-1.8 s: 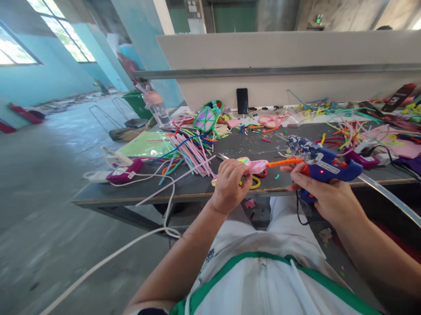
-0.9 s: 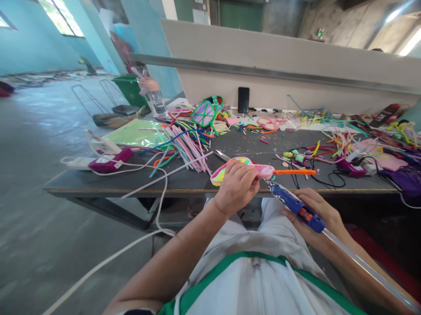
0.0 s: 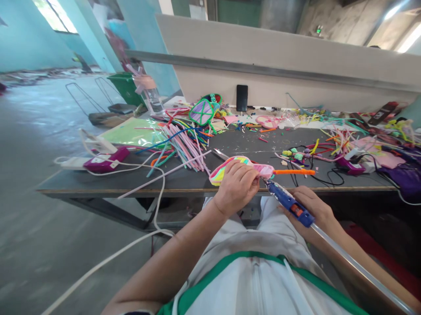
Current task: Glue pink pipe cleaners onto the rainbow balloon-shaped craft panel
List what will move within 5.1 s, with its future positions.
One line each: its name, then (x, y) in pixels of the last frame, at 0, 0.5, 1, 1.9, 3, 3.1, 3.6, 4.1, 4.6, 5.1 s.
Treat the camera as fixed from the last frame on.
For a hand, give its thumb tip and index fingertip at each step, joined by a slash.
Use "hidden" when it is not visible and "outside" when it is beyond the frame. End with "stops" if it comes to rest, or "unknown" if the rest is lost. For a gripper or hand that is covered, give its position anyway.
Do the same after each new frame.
blue hot glue gun: (289, 203) (291, 204) (294, 205) (298, 205) (293, 206) (292, 206) (318, 194) (298, 183) (294, 184) (295, 186)
right hand: (291, 208)/(286, 205) (284, 209)/(289, 210) (285, 210)/(291, 210) (291, 212)/(297, 213) (284, 211)/(291, 212) (284, 211)/(291, 212) (291, 195)/(293, 199) (277, 188)/(279, 188) stops

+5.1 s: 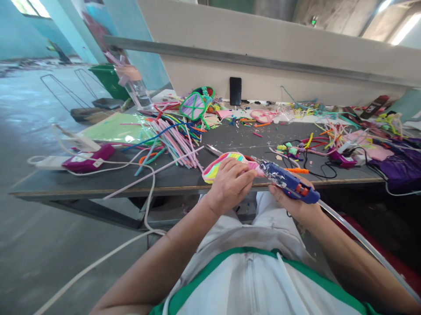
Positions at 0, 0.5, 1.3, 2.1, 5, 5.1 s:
blue hot glue gun: (288, 181) (292, 179) (287, 185) (286, 187) (290, 193) (290, 193)
right hand: (272, 185)/(272, 184) (272, 184)/(275, 185) (272, 188)/(272, 187) (271, 191)/(270, 184) (272, 195)/(271, 195) (271, 195)/(271, 196)

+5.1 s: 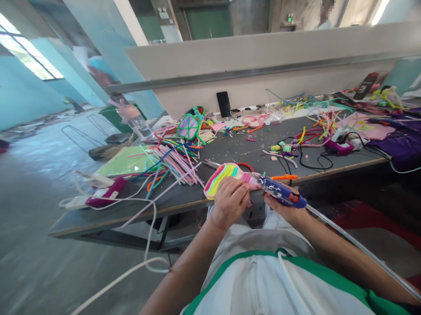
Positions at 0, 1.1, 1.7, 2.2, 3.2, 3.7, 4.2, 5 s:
rainbow balloon-shaped craft panel with orange stem: (234, 179) (218, 165) (220, 169) (223, 171) (231, 171) (233, 188) stops
blue hot glue gun: (282, 192) (271, 180) (264, 179) (268, 182) (277, 186) (329, 210) (289, 182) (267, 160)
left hand: (248, 192)/(252, 188) (214, 166)/(211, 161) (221, 170)/(218, 164) (227, 172)/(219, 162) (232, 177)/(226, 165) (242, 204)/(241, 195) (244, 210)/(242, 201) (243, 209)/(242, 201)
right hand: (264, 198)/(265, 199) (252, 190)/(252, 193) (250, 189)/(254, 190) (253, 190)/(258, 192) (263, 196)/(266, 200) (300, 222)/(304, 221) (279, 192)/(282, 190) (275, 168)/(268, 156)

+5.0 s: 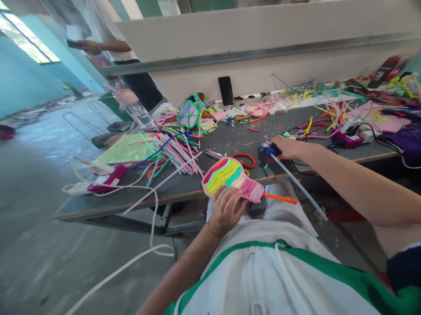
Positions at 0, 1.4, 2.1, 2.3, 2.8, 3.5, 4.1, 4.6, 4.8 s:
rainbow balloon-shaped craft panel with orange stem: (233, 180) (229, 167) (236, 171) (242, 183) (244, 204) (234, 203) (243, 187) (254, 196) (254, 197)
blue hot glue gun: (270, 151) (257, 155) stops
left hand: (243, 200)/(243, 192) (226, 181)/(213, 172) (208, 192)/(187, 178) (230, 187)/(207, 149) (249, 177)/(248, 144) (242, 172)/(234, 172) (236, 156)/(215, 136) (247, 161)/(232, 142) (246, 162)/(232, 143)
right hand: (278, 160)/(271, 147) (244, 163)/(245, 167) (265, 172)/(263, 176) (267, 170)/(267, 174) (246, 178)/(250, 178) (238, 167)/(237, 169) (262, 165)/(260, 159) (258, 172)/(264, 172) (257, 171)/(261, 166)

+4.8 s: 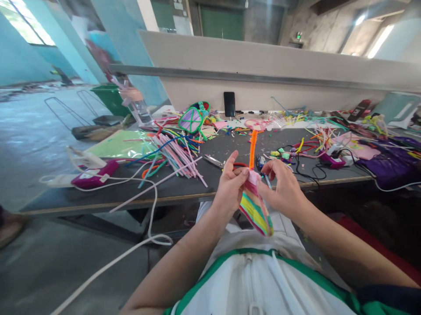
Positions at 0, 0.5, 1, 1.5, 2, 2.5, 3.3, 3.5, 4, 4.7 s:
rainbow balloon-shaped craft panel with orange stem: (255, 203) (253, 204) (251, 203) (252, 202) (249, 200) (250, 199) (251, 195) (250, 196) (242, 197) (217, 204)
scissors with red and yellow handles: (222, 165) (222, 165) (222, 165) (222, 165) (222, 165) (222, 165) (222, 165) (222, 165) (226, 167) (231, 170)
left hand: (251, 170)/(237, 152) (250, 171)/(236, 155) (245, 170)/(232, 158) (245, 170)/(233, 159) (244, 171)/(228, 158) (244, 172)/(229, 159) (257, 188)/(228, 154) (258, 187)/(230, 153) (236, 174)/(226, 162) (212, 172)/(197, 159)
right hand: (260, 179)/(264, 175) (258, 180)/(261, 175) (254, 190)/(258, 178) (255, 188)/(259, 179) (253, 177)/(255, 170) (254, 175)/(254, 177) (254, 176)/(256, 179) (252, 176)/(255, 180) (242, 178)/(241, 180) (253, 178)/(249, 172)

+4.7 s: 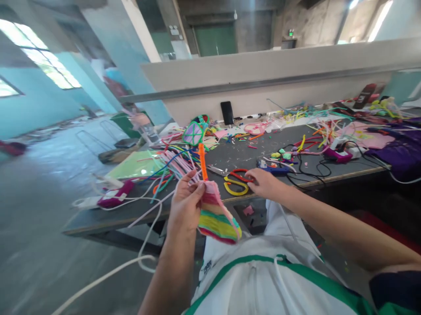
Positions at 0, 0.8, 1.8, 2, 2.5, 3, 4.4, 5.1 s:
rainbow balloon-shaped craft panel with orange stem: (216, 214) (206, 214) (209, 212) (211, 212) (213, 214) (212, 213) (217, 214) (226, 199)
scissors with red and yellow handles: (230, 178) (262, 170) (250, 195) (250, 196) (250, 198) (248, 194) (221, 182) (221, 182)
left hand: (208, 184)/(195, 172) (199, 184)/(186, 172) (203, 191)/(178, 170) (207, 192)/(181, 170) (208, 192)/(184, 172) (206, 190)/(182, 170) (223, 182)/(209, 165) (206, 178)/(186, 156)
right hand: (253, 183)/(248, 177) (266, 189)/(255, 174) (259, 205)/(249, 197) (259, 206)/(248, 197) (260, 206)/(252, 199) (261, 203)/(250, 194) (225, 189)/(230, 188) (248, 188)/(251, 187)

